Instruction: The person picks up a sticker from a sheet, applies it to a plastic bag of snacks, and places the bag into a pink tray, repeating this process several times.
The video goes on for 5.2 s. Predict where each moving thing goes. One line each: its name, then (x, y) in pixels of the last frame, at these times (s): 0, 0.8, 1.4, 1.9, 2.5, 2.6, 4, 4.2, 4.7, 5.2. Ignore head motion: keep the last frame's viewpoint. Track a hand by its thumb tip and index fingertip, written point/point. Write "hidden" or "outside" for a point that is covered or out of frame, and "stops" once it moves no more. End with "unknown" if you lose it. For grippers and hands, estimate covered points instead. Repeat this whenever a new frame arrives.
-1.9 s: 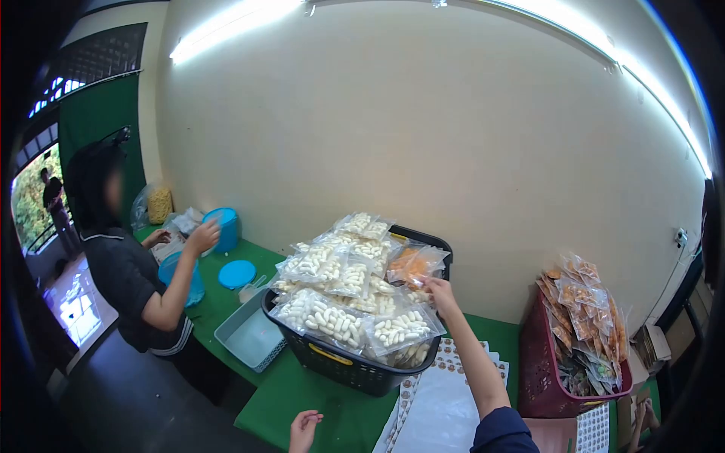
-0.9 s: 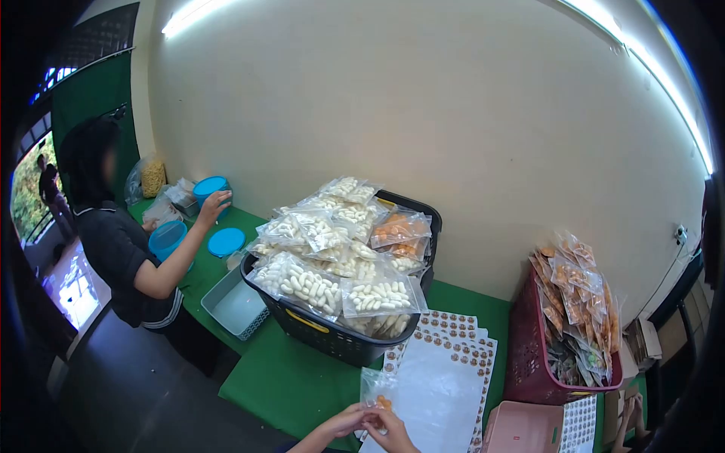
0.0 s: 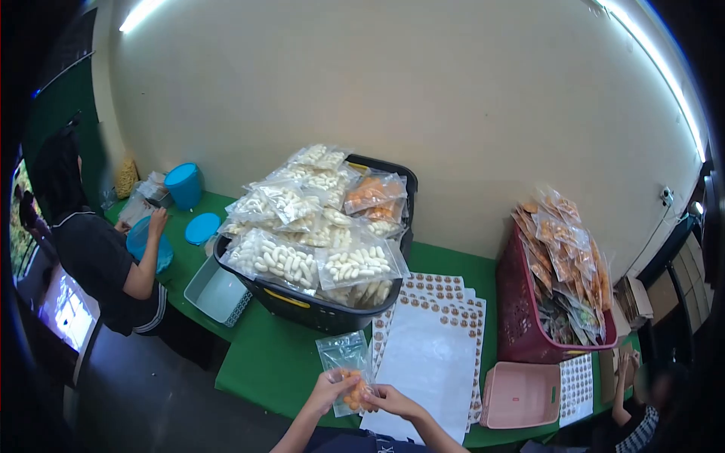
small clear zip bag of orange snack balls: (348, 373) (341, 375) (369, 375) (322, 396) (342, 383) (336, 381) (341, 375) (336, 377) (337, 380) (364, 380)
round printed sticker: hidden hidden hidden hidden hidden (446, 320) (445, 319) (447, 322) (441, 333) (401, 383)
left hand: (356, 378)/(357, 374) (348, 381)/(352, 380) (379, 384)/(379, 382) (334, 400)/(336, 398) (350, 387)/(351, 386) (348, 386)/(345, 383) (345, 380)/(346, 378) (342, 381)/(343, 379) (344, 385)/(345, 382) (371, 382)/(365, 377)
right hand: (361, 395)/(364, 403) (364, 394)/(365, 405) (410, 368)/(403, 374) (440, 329)/(447, 322) (446, 326)/(446, 323) (446, 328)/(448, 322) (448, 326)/(447, 319) (447, 330)/(446, 323) (445, 338)/(447, 333) (406, 386)/(405, 381)

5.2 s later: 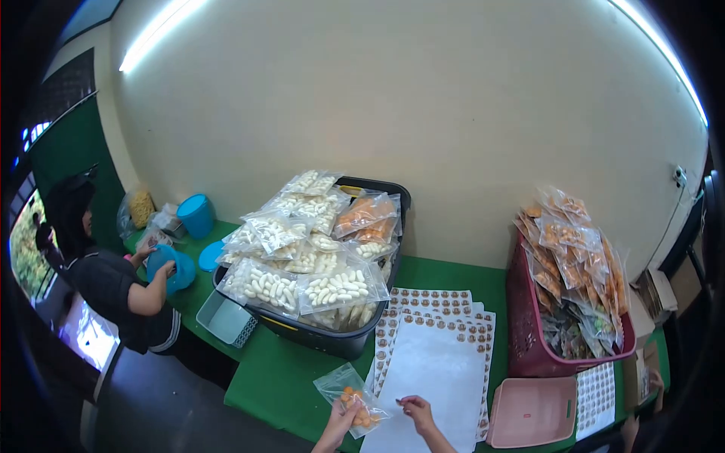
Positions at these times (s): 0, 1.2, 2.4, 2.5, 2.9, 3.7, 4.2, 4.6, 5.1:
small clear zip bag of orange snack balls: (351, 400) (484, 414) (421, 413) (415, 411) (390, 399) (340, 388) (341, 395) (317, 397) (316, 396)
round printed sticker: (399, 402) (484, 422) (421, 417) (413, 413) (386, 400) (340, 397) (342, 402) (320, 404) (318, 402)
left hand: (357, 402)/(354, 397) (473, 417)/(476, 410) (422, 421)/(417, 406) (415, 419)/(412, 405) (386, 410)/(385, 393) (335, 387)/(342, 389) (338, 410)/(343, 398) (315, 405)/(322, 398) (316, 405)/(321, 396)
right hand: (404, 406)/(403, 401) (497, 422)/(500, 413) (437, 416)/(454, 398) (421, 412)/(434, 395) (392, 395)/(394, 392) (339, 404)/(347, 385) (350, 398)/(349, 393) (324, 400)/(325, 394) (323, 396)/(322, 393)

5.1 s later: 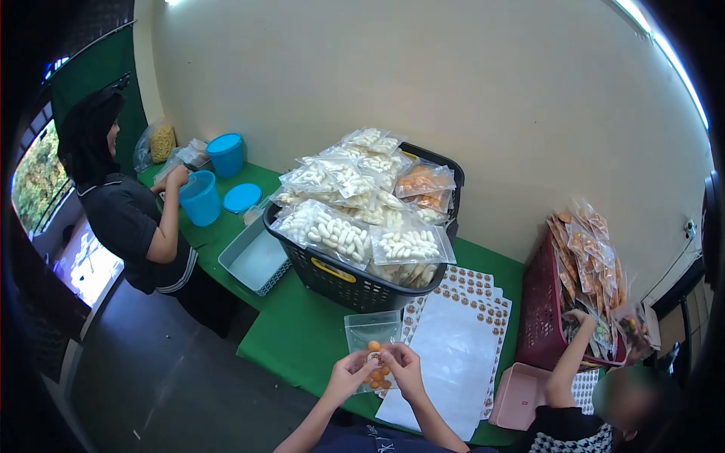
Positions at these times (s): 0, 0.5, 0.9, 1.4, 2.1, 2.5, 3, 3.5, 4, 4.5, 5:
small clear zip bag of orange snack balls: (374, 352) (347, 350) (359, 350) (370, 343) (372, 340) (363, 343) (392, 340) (463, 359) (481, 380) (482, 401) (481, 395)
round printed sticker: (375, 359) (352, 357) (361, 356) (366, 349) (372, 346) (365, 351) (416, 361) (465, 366) (478, 386) hidden hidden
left hand: (373, 362)/(375, 352) (346, 362)/(348, 355) (358, 357)/(360, 353) (362, 352)/(364, 347) (365, 350)/(367, 348) (363, 347)/(363, 347) (386, 351)/(385, 352) (461, 366)/(458, 365) (478, 364)/(477, 362) (486, 382)/(483, 379) (476, 379)/(475, 377)
right hand: (385, 351)/(381, 349) (358, 344)/(355, 347) (368, 346)/(368, 350) (373, 346)/(372, 343) (376, 345)/(375, 343) (369, 351)/(369, 348) (396, 359)/(397, 353) (477, 367)/(471, 362) (480, 383)/(476, 378) (498, 381)/(494, 381) (494, 381)/(491, 378)

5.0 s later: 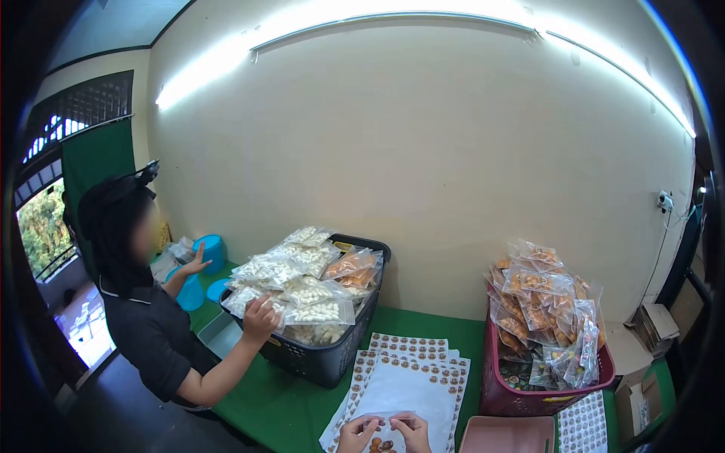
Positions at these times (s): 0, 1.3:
small clear zip bag of orange snack balls: (383, 437) (426, 425)
left hand: (377, 423)/(379, 421) (419, 414)/(416, 410)
right hand: (392, 424)/(390, 421) (429, 410)/(428, 407)

